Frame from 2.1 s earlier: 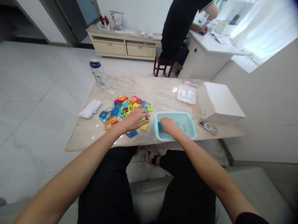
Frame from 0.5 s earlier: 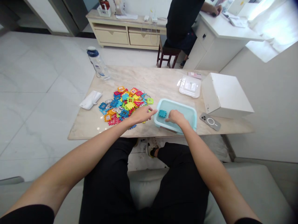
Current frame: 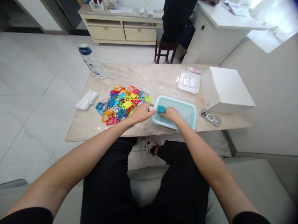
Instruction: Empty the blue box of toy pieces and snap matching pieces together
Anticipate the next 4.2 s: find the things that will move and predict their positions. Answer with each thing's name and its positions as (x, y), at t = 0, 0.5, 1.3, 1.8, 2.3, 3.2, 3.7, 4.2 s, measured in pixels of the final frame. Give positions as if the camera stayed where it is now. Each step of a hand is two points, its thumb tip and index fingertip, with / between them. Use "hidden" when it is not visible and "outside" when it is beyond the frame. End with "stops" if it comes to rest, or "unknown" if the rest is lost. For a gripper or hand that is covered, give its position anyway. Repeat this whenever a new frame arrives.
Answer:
left hand: (157, 111)/(154, 107) (157, 114)/(155, 107) (157, 114)/(156, 108) (158, 116)/(154, 111) (146, 127)/(140, 124) (116, 199)/(115, 178) (105, 119)/(109, 114) (116, 106)/(117, 100)
right hand: (160, 115)/(165, 113) (162, 115)/(165, 113) (162, 114)/(165, 112) (166, 115)/(166, 115) (187, 116)/(185, 111) (153, 189)/(154, 174) (159, 179)/(161, 166) (162, 168)/(158, 156)

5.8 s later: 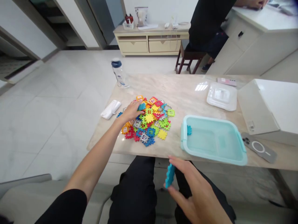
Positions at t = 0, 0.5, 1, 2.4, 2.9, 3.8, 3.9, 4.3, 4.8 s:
teal square toy piece: (169, 176) (169, 171) (163, 184) (167, 207) (170, 205) (161, 183) (159, 181) (165, 195) (170, 191)
teal square toy piece: (142, 107) (140, 112) (158, 192) (163, 204) (167, 202) (160, 182) (158, 180) (164, 192) (170, 189)
left hand: (144, 113)/(145, 103) (143, 116)/(140, 107) (163, 210)/(160, 178) outside/(165, 180) outside/(170, 182) (168, 210)/(159, 170) (166, 197)/(154, 168) (167, 204)/(167, 195) (164, 203)/(159, 190)
right hand: (175, 182)/(169, 163) (172, 178)/(168, 159) (159, 197)/(160, 170) outside/(171, 202) (167, 210)/(162, 198) (180, 195)/(175, 174) (184, 190)/(175, 178) (164, 200)/(166, 191) (174, 206)/(172, 193)

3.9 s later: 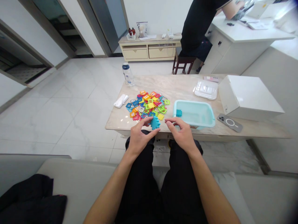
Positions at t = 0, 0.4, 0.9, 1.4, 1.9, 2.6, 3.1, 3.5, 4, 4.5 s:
teal square toy piece: (156, 123) (158, 128) (161, 125) (160, 126) (159, 127) (157, 126) (161, 130) (189, 111) (180, 111) (180, 110)
teal square toy piece: (155, 123) (158, 126) (161, 124) (160, 124) (159, 126) (157, 125) (161, 130) (189, 111) (180, 110) (180, 109)
left hand: (159, 129)/(153, 118) (160, 132)/(159, 120) (158, 127)/(156, 127) (158, 129)/(155, 130) (157, 128)/(154, 131) (157, 128)/(154, 129) (153, 125)/(153, 125) (153, 128)/(155, 128) (155, 133)/(158, 133) (154, 134)/(157, 132)
right hand: (168, 123)/(164, 121) (158, 130)/(160, 131) (162, 127)/(162, 128) (162, 129)/(161, 129) (160, 133)/(160, 119) (161, 131)/(159, 120) (164, 136)/(165, 125) (189, 116)/(193, 109) (181, 114)/(183, 110) (181, 114)/(185, 110)

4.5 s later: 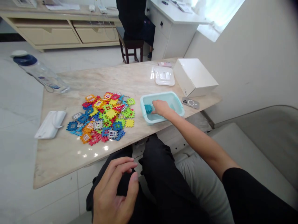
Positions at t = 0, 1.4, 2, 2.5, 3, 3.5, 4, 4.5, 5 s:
left hand: (132, 173)/(135, 168) (134, 166)/(138, 164) (134, 166)/(139, 163) (103, 169)/(111, 161) (127, 175)/(128, 170) (135, 185)/(133, 173) (120, 201)/(125, 188) (116, 212)/(120, 197) (123, 197)/(124, 182)
right hand: (152, 113)/(154, 107) (152, 114)/(154, 110) (152, 114)/(153, 111) (156, 143)/(149, 139) (158, 157)/(154, 155) (167, 152)/(165, 148) (162, 150)/(160, 146) (157, 169)/(156, 159) (163, 161)/(160, 155)

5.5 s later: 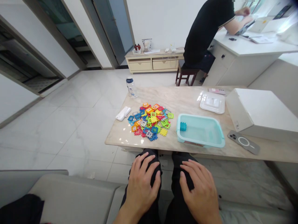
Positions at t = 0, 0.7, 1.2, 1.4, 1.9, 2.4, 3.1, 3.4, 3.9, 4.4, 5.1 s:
left hand: (156, 171)/(160, 165) (156, 171)/(160, 165) (158, 173)/(162, 166) (154, 172)/(158, 166) (152, 172)/(156, 166) (150, 172)/(154, 166) (150, 171)/(154, 165) (151, 171)/(154, 165) (152, 172)/(156, 166) (151, 170)/(154, 164) (150, 170)/(154, 164)
right hand: (183, 173)/(180, 167) (176, 174)/(172, 169) (175, 173)/(172, 169) (177, 174)/(174, 170) (181, 174)/(178, 170) (180, 174)/(179, 170) (182, 174)/(180, 170) stops

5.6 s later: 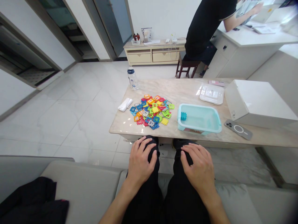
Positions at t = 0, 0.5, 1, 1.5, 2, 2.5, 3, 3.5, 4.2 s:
light blue plastic box: (199, 119) (199, 119) (199, 119) (199, 119) (197, 116) (205, 117) (210, 115) stops
left hand: (154, 150)/(157, 146) (154, 151)/(157, 146) (154, 151)/(157, 146) (155, 150)/(157, 145) (146, 149)/(148, 143) (143, 152)/(146, 146) (141, 151)/(144, 146) (139, 150)/(142, 145) (145, 151)/(148, 145)
right hand: (183, 152)/(181, 150) (183, 152)/(181, 150) (183, 152)/(181, 150) (170, 152)/(166, 144) (188, 126)/(189, 120) (201, 128)/(202, 128) (200, 125)/(204, 115) (165, 118)/(169, 114) (172, 119)/(174, 118)

